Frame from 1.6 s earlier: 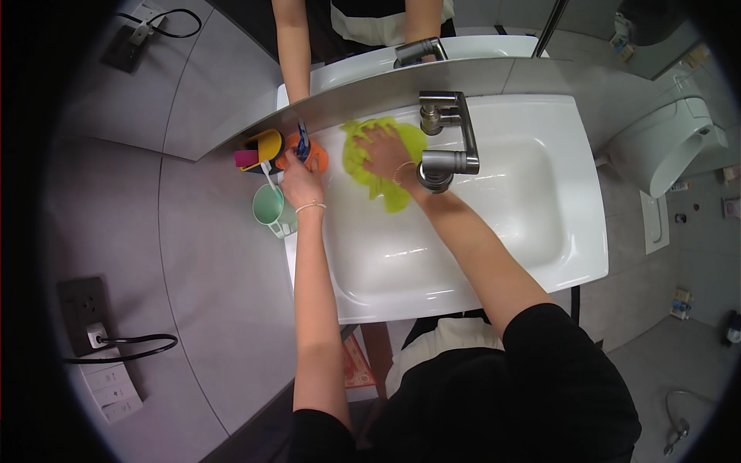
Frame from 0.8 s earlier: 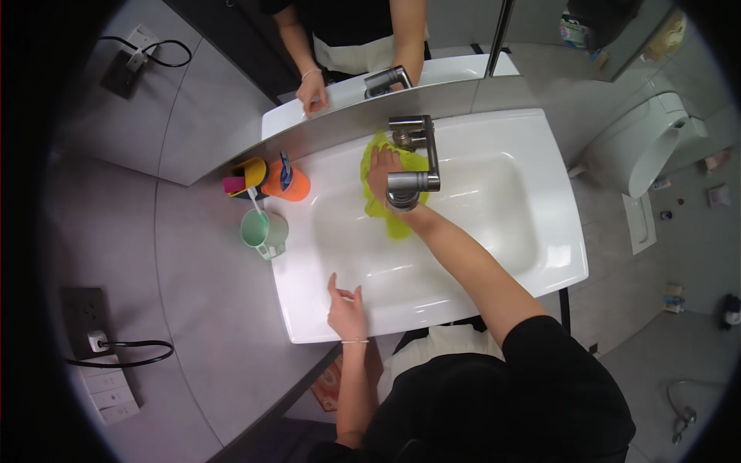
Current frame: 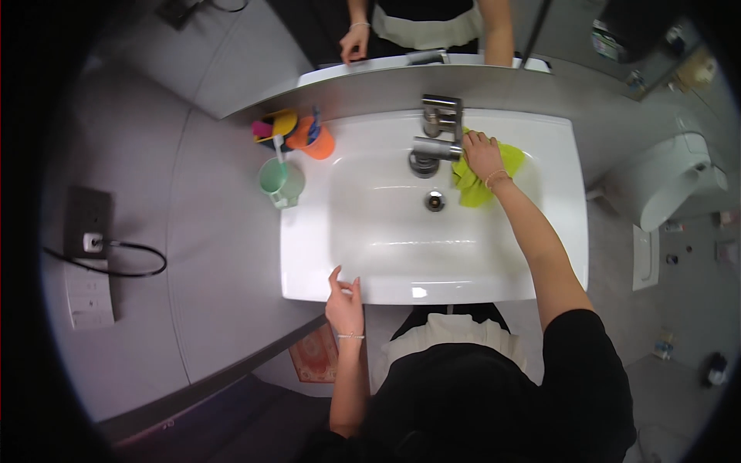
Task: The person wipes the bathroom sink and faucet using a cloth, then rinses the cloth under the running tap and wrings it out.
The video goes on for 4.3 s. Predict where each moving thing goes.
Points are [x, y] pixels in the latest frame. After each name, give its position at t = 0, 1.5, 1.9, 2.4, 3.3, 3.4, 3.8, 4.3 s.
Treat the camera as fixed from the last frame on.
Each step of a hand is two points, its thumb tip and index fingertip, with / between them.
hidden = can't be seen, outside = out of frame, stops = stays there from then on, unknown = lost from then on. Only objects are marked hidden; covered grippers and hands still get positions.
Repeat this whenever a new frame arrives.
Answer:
yellow-green cloth: [484, 172] [542, 197] [504, 175] [467, 117] [467, 168] [459, 179] [454, 148] [461, 168]
left hand: [356, 282]/[337, 270] [406, 281]/[396, 272] [406, 179]/[387, 163] [434, 157]/[426, 147] [440, 154]/[425, 146] [440, 154]/[424, 145] [424, 197]/[412, 171] [363, 283]/[370, 274]
right hand: [467, 151]/[468, 140] [545, 177]/[547, 162] [515, 156]/[511, 137] [446, 96]/[440, 87] [467, 126]/[473, 118] [465, 135]/[471, 127] [445, 125]/[459, 119] [444, 124]/[447, 117]

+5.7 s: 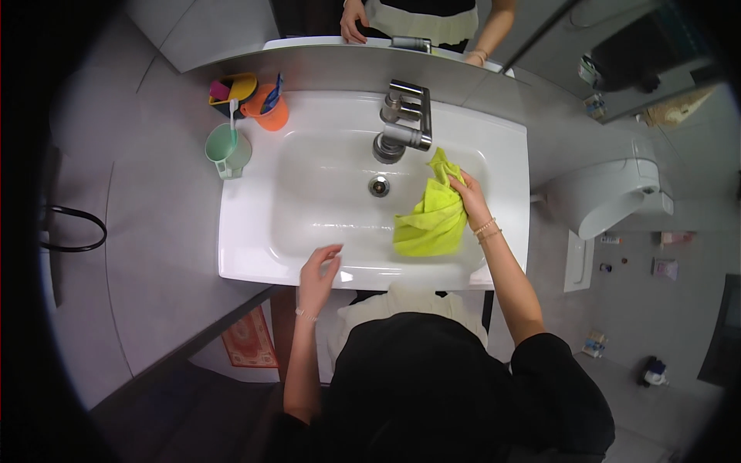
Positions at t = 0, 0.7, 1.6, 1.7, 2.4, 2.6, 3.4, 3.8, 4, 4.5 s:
yellow-green cloth: [433, 214] [412, 168] [403, 203] [406, 214] [476, 170] [461, 168] [420, 160] [445, 181] [389, 213] [306, 208]
left hand: [338, 259]/[338, 247] [325, 130]/[347, 129] [382, 221]/[381, 206] [386, 234]/[381, 215] [368, 264]/[366, 253] [349, 284]/[345, 274] [372, 303]/[369, 293] [390, 275]/[377, 257] [389, 226]/[383, 211] [301, 204]/[302, 192]
right hand: [447, 180]/[441, 174] [359, 167]/[358, 151] [432, 179]/[425, 169] [428, 183]/[428, 176] [470, 172]/[487, 155] [447, 162]/[449, 149] [408, 164]/[398, 162] [438, 180]/[430, 166] [413, 153]/[421, 131] [421, 110]/[423, 106]

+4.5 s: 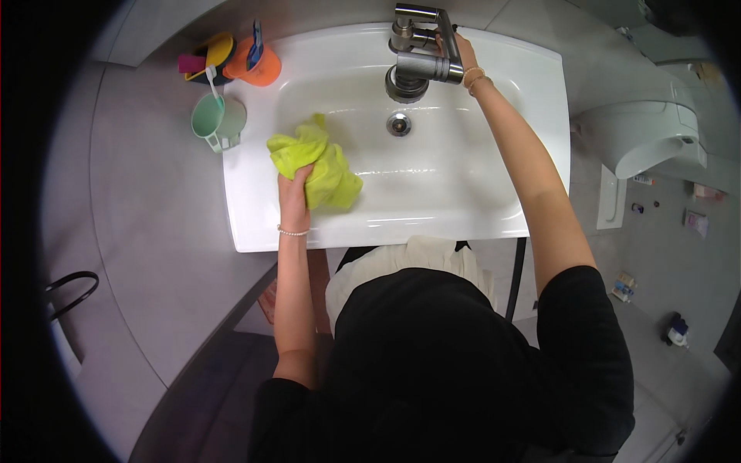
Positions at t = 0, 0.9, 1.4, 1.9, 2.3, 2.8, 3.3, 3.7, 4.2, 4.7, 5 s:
yellow-green cloth: [316, 166] [381, 108] [342, 124] [418, 167] [475, 120] [429, 159] [468, 177] [476, 117] [371, 129] [387, 99] [410, 131]
left hand: [308, 163]/[309, 149] [300, 179]/[295, 164] [296, 215]/[275, 201] [289, 216]/[277, 200] [291, 213]/[279, 199] [290, 214]/[278, 200] [286, 212]/[276, 199] [289, 212]/[278, 198] [290, 211]/[277, 198] [382, 109]/[365, 68] [413, 80]/[415, 52]
right hand: [436, 38]/[438, 34] [410, 99]/[410, 88] [299, 144]/[307, 126] [441, 203]/[431, 194] [489, 132]/[480, 118] [412, 200]/[407, 188] [493, 207]/[483, 197] [482, 119]/[472, 109] [391, 122]/[385, 115] [410, 101]/[415, 88] [431, 124]/[434, 113]

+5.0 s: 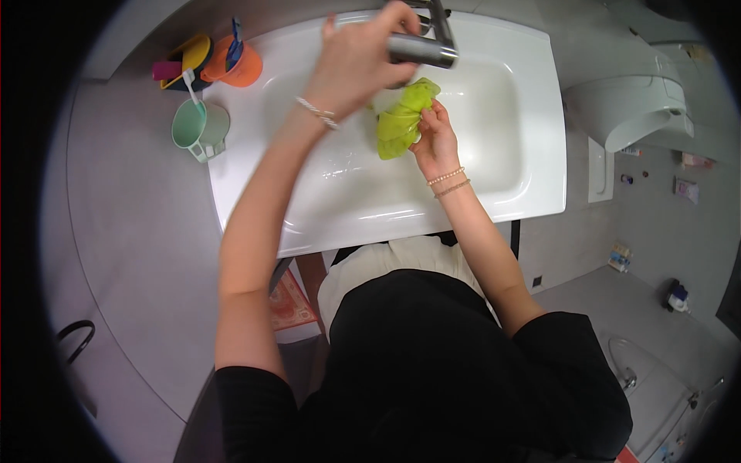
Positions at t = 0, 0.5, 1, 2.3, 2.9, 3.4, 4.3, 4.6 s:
yellow-green cloth: [404, 118] [368, 103] [284, 105] [409, 94] [405, 80] [416, 82] [390, 87] [382, 71]
metal swivel faucet spout: [418, 50] [309, 25] [299, 37] [310, 51] [304, 52] [303, 52] [301, 55] [308, 50]
left hand: [413, 64]/[413, 34] [298, 34]/[314, 13] [287, 46]/[305, 20] [299, 61]/[312, 36] [296, 62]/[305, 40] [296, 61]/[302, 39] [296, 64]/[301, 44] [302, 58]/[309, 39]
right hand: [426, 109]/[426, 98] [351, 90]/[372, 69] [251, 117]/[249, 96] [378, 81]/[385, 62] [388, 69]/[383, 48] [412, 76]/[399, 49] [377, 71]/[376, 59] [358, 41]/[357, 39]

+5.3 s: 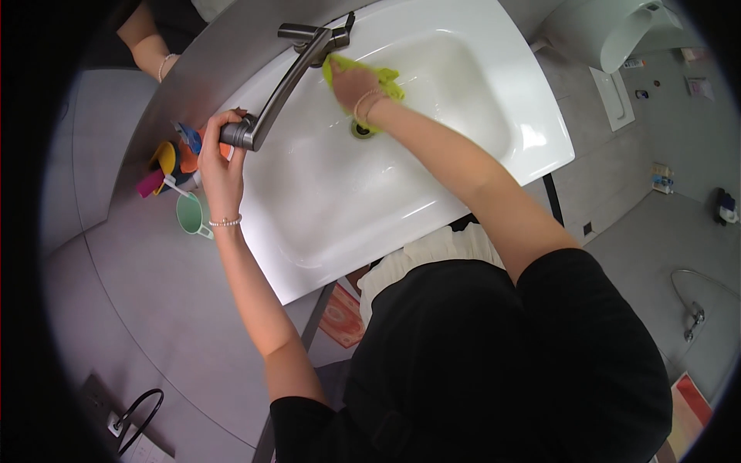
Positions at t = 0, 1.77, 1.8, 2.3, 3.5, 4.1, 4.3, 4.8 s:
yellow-green cloth: [364, 86] [337, 188] [342, 184] [346, 157] [394, 164] [421, 66] [388, 67] [402, 104]
metal swivel faucet spout: [240, 135] [254, 126] [257, 125] [258, 103] [244, 117] stops
left hand: [245, 135]/[238, 121] [250, 135]/[246, 115] [251, 135]/[247, 114] [242, 115]/[235, 93] [290, 244]/[280, 234] [329, 271]/[313, 269] [366, 300]/[352, 302] [366, 336]/[356, 336]
right hand: [343, 80]/[333, 59] [349, 232]/[339, 233] [359, 223]/[350, 225] [345, 177]/[337, 166] [408, 197]/[395, 196] [451, 76]/[434, 68] [428, 74]/[415, 66] [449, 109]/[440, 99]

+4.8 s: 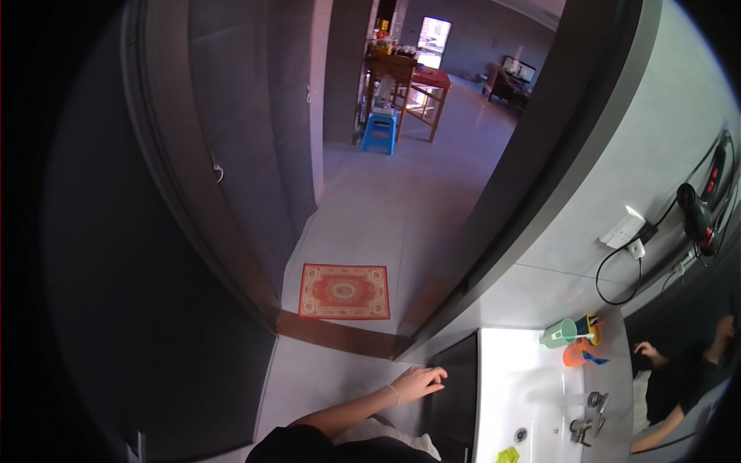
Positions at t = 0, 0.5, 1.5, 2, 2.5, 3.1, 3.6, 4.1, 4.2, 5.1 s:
yellow-green cloth: [507, 456] outside [523, 446] [532, 427] [523, 441] [537, 438] [537, 430] [527, 423] [526, 423] [523, 411]
metal swivel faucet spout: [597, 400] [597, 400] [597, 400] [602, 400] [603, 432] [612, 440] stops
left hand: [442, 387]/[442, 377] [453, 369]/[459, 363] [490, 389]/[494, 385] [581, 398]/[595, 384] [575, 430]/[584, 416] [533, 430]/[539, 427] [555, 426]/[559, 425] [538, 412]/[529, 429] [536, 415]/[528, 430] [522, 391]/[524, 408]
right hand: outside outside [530, 455]/[535, 451] [538, 426]/[540, 422] [530, 443]/[535, 439] [553, 443]/[552, 438] [526, 441]/[536, 437] [531, 410]/[531, 411] [531, 411]/[529, 414] [537, 398]/[533, 403]

